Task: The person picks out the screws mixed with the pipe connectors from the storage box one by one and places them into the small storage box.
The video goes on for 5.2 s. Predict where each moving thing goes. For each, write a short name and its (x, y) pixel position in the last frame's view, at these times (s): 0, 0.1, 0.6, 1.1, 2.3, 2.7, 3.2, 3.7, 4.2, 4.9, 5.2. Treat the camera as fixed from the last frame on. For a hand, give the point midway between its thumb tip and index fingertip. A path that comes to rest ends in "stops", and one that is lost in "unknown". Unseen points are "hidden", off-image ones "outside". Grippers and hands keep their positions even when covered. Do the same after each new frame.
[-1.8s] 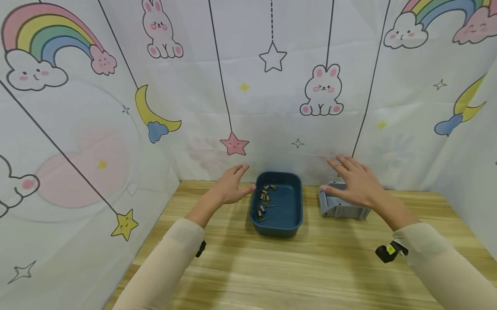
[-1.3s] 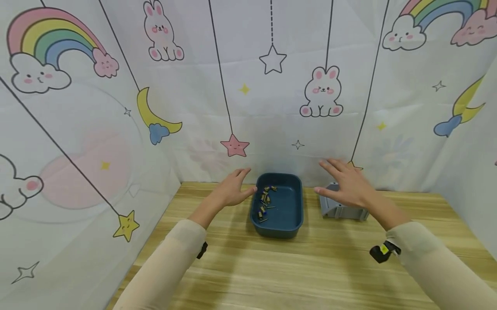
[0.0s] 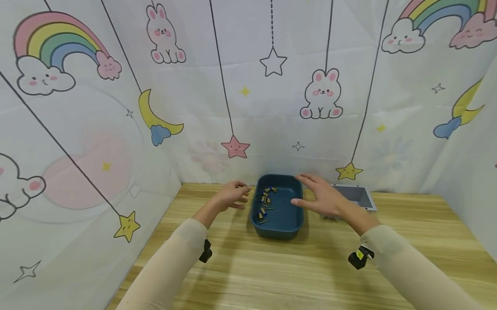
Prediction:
left hand: (244, 187) (245, 187) (250, 191) (252, 194) stops
right hand: (290, 187) (288, 189) (278, 192) (271, 196) (268, 207) (265, 208) (263, 214) (262, 215) (263, 218) stops

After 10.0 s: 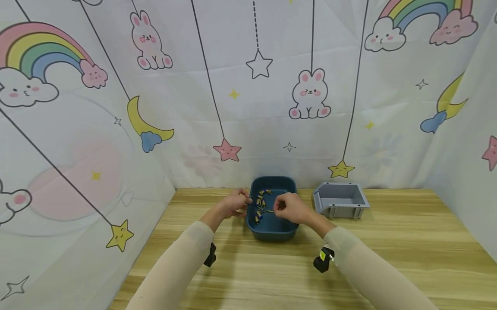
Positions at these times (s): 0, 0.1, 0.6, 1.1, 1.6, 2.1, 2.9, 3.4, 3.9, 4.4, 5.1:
small metal screw: (269, 212) (269, 212) (272, 209) (278, 207) (281, 205) (288, 203) (304, 197) (317, 192) (327, 187) (336, 186) (342, 190)
right hand: (271, 211) (271, 211) (273, 209) (278, 206) (280, 205) (287, 202) (303, 197) (315, 193) (324, 190) (333, 188) (339, 190)

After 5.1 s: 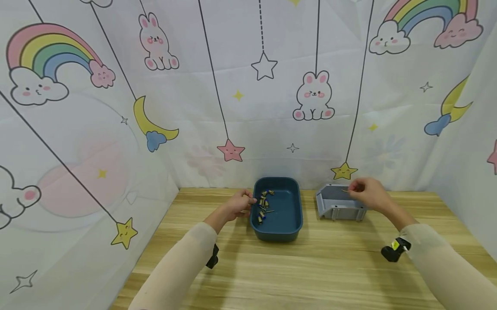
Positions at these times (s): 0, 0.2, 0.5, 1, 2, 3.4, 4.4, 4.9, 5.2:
right hand: (342, 192) (342, 192) (343, 195) (342, 195) (335, 195) (307, 195) (284, 198) (277, 202) (272, 203)

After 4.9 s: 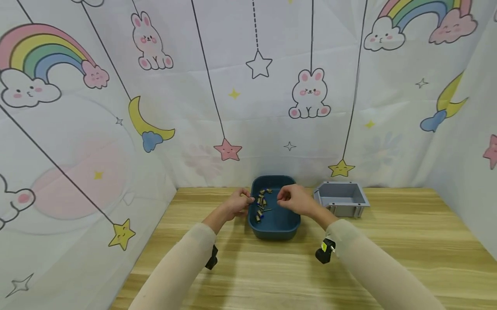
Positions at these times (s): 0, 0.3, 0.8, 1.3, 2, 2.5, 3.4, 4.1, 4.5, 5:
right hand: (274, 201) (269, 202) (265, 198) (261, 196) (261, 199) (260, 204) (263, 208) stops

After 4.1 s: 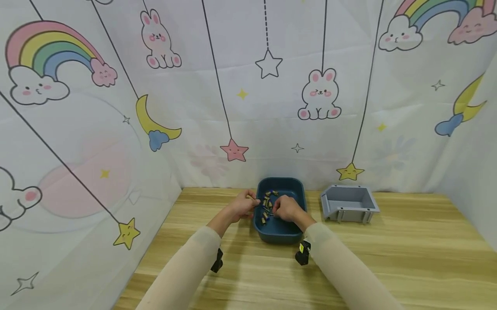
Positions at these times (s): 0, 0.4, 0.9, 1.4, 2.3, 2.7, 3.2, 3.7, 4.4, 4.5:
small metal screw: (271, 214) (271, 214) (271, 214) hidden hidden hidden hidden hidden (276, 207) (277, 207)

